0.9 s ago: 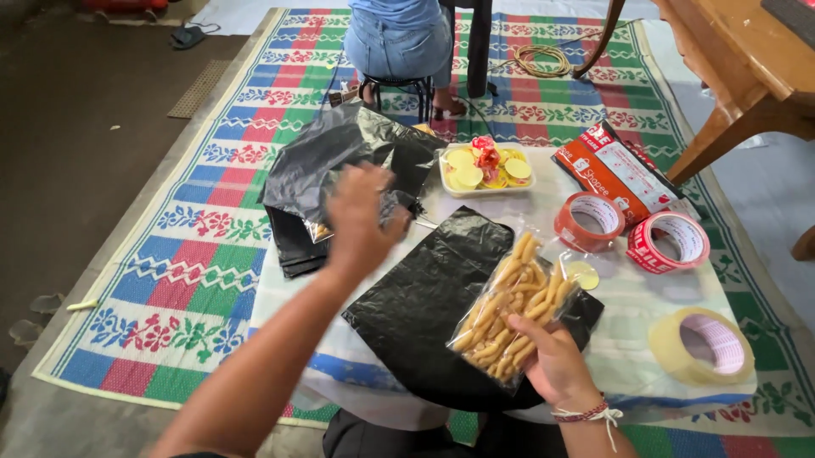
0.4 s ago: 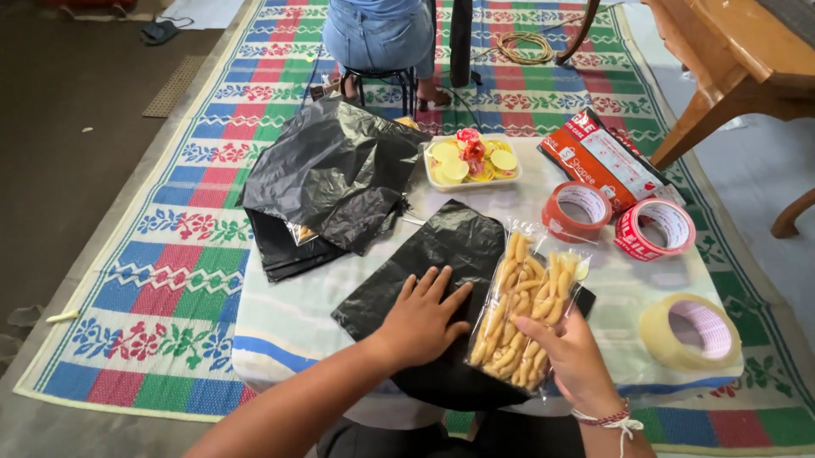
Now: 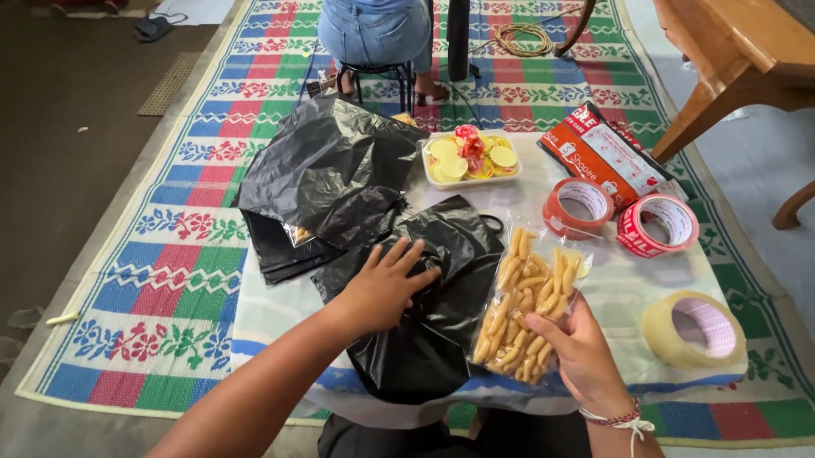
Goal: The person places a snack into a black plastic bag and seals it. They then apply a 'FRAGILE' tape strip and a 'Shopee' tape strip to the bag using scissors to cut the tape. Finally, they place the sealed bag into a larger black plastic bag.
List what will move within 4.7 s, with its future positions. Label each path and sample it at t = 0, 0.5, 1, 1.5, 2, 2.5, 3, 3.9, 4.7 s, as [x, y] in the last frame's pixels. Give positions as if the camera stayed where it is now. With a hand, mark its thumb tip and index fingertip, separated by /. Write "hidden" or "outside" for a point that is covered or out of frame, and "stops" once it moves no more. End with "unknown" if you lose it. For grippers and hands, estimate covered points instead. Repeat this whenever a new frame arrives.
clear packet of snack sticks: [527, 308] [444, 316] [409, 330] [406, 333] [419, 319] [404, 319] [380, 310] [437, 232] [429, 250]
flat black plastic bag: [420, 303] [400, 304] [415, 307] [392, 290] [392, 290] [392, 290] [459, 316] [473, 316] [479, 319]
black-handled scissors: [489, 224] [489, 224] [471, 229] [490, 230] [417, 141] [432, 162] stops
orange tape roll: [578, 209] [578, 209] [578, 209] [578, 209] [578, 209] [578, 209] [578, 209] [578, 209] [550, 171]
left hand: [413, 306]/[441, 271] [443, 311]/[448, 299] [404, 328]/[412, 322] [404, 331]/[413, 319] [423, 330]/[431, 317] [403, 327]/[417, 311] [378, 313]/[383, 301] [436, 233]/[430, 228] [433, 246]/[429, 240]
right hand: [529, 317]/[543, 276] [490, 293]/[489, 279] [491, 250]/[478, 238] [503, 239]/[505, 238] [429, 160]/[436, 155] [426, 201]/[441, 200] [496, 316]/[521, 271] [504, 287]/[513, 252] [556, 196]/[552, 199]

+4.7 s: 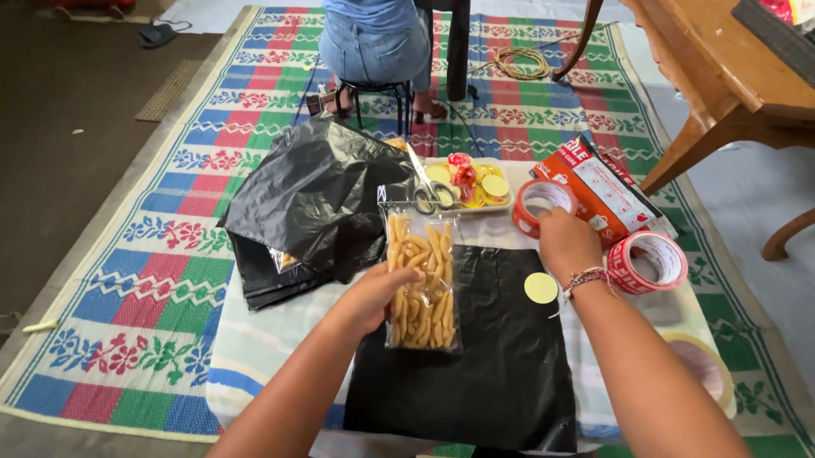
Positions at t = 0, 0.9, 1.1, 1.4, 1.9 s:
round yellow sticker: [541, 288] [535, 265] [504, 203] [497, 189] [497, 189]
orange tape roll: [544, 206] [523, 216] stops
right hand: [549, 228]/[545, 230] [536, 256]/[532, 255] [516, 209]/[507, 200] [491, 234]/[488, 216] [536, 270]/[544, 263]

